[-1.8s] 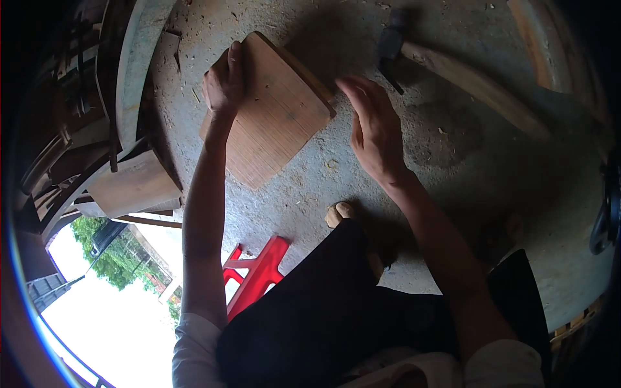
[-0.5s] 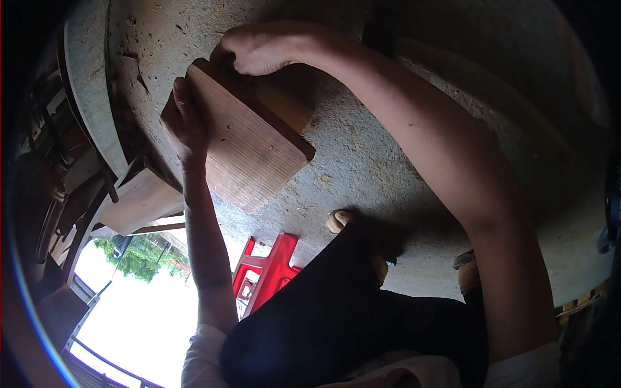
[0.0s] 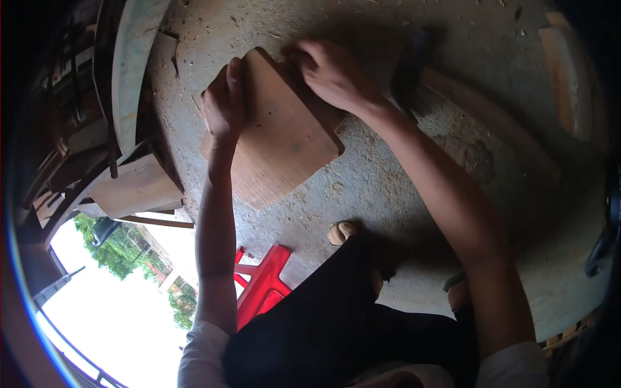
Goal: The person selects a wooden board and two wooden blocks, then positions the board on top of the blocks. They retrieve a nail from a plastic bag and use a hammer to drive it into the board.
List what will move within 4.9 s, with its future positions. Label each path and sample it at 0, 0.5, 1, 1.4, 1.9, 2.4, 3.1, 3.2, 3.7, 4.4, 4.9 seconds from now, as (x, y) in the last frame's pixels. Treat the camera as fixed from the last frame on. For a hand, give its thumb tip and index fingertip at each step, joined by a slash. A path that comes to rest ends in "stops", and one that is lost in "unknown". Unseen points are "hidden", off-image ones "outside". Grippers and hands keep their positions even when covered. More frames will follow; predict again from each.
flat wooden board: (272, 131) (273, 126) (258, 137) (260, 139) (273, 131) (275, 126) (272, 123) (272, 124) (262, 130) stops
wooden support block: (320, 103) (313, 97) (305, 91) (303, 89) (338, 117) (333, 115) (326, 112) (325, 105) (307, 92) stops
left hand: (233, 61)/(237, 67) (246, 61)/(253, 66) (248, 61)/(248, 84) (250, 59)/(260, 63) (253, 61)/(261, 63) (247, 65)/(269, 60) (253, 59)/(265, 56) (254, 62)/(254, 49) (293, 106)/(264, 64) stops
right hand: (295, 62)/(286, 53) (339, 129)/(332, 109) (328, 156)/(333, 106) (326, 149)/(328, 105) (324, 152)/(324, 108) (325, 144)/(325, 111) (323, 151)/(330, 116) (333, 161)/(338, 124) (556, 127)/(557, 125) (528, 35)/(529, 30) unknown

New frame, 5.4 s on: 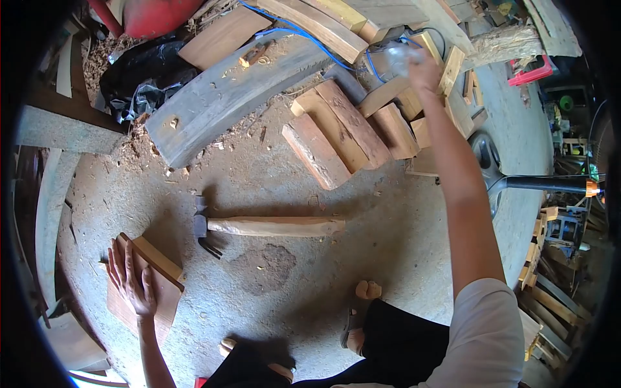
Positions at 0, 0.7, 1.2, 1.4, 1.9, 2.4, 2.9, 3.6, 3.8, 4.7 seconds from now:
clear plastic bag: (399, 58) (249, 163) (241, 174) (259, 173) (217, 178) (221, 186) (231, 177) (290, 158) (253, 191) (255, 158)
left hand: (143, 266)/(125, 242) (143, 268)/(124, 245) (221, 180)/(241, 153) (236, 170)/(240, 158) (186, 167)/(197, 166) (174, 224)/(178, 208) (173, 208)/(180, 194) (230, 191)/(232, 167) (215, 197)/(216, 177) (241, 196)/(238, 157)
right hand: (406, 61)/(412, 50) (287, 171)/(284, 154) (249, 168)/(244, 161) (262, 151)/(259, 148) (211, 177)/(201, 157) (255, 148)/(253, 144) (288, 160)/(285, 157) (275, 190)/(255, 176) (274, 198)/(266, 178) (264, 161)/(263, 162)

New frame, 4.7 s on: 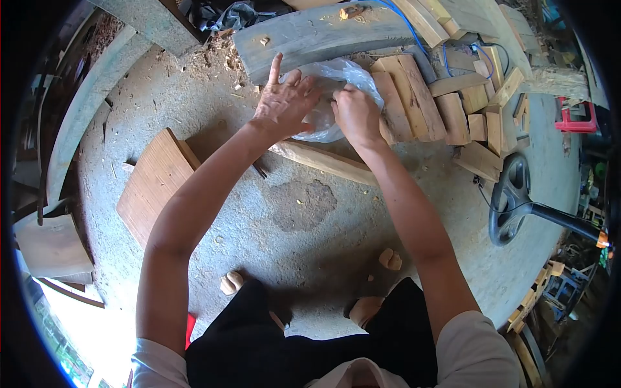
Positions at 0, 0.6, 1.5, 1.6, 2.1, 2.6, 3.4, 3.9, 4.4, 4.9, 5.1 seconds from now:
small metal nail: hidden hidden (239, 155) (238, 152) (232, 154) (221, 208) hidden hidden hidden hidden hidden
left hand: (307, 125)/(317, 89) (303, 122)/(312, 93) (235, 163)/(236, 149) (230, 163)/(235, 154) (200, 165)/(211, 154) (224, 217)/(217, 208) (157, 160)/(157, 155) stops
right hand: (338, 101)/(337, 101) (337, 101)/(340, 86) (250, 152)/(233, 113) (251, 149)/(238, 115) (242, 149)/(239, 142) (223, 207)/(225, 204) (225, 183)/(224, 182) (225, 186)/(220, 182) stops

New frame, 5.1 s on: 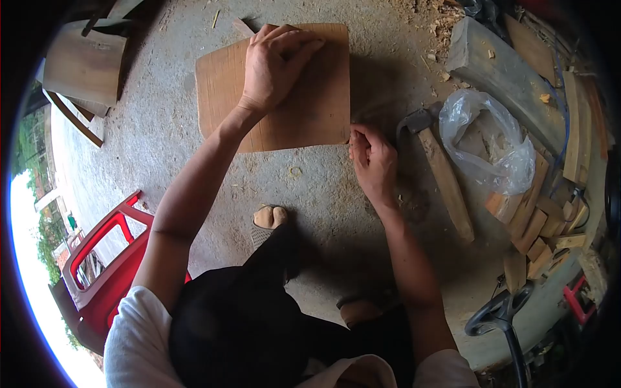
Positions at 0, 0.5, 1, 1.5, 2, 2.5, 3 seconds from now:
claw hammer with wooden handle: (440, 171) (440, 171) (440, 171) (440, 171) (444, 176) (403, 119) (380, 83)
right hand: (353, 135)/(352, 128) (354, 136)/(352, 128) (401, 150)/(397, 140) (426, 150)/(430, 136) (420, 144)/(433, 127) (359, 88)/(370, 65) (334, 55)/(345, 36)

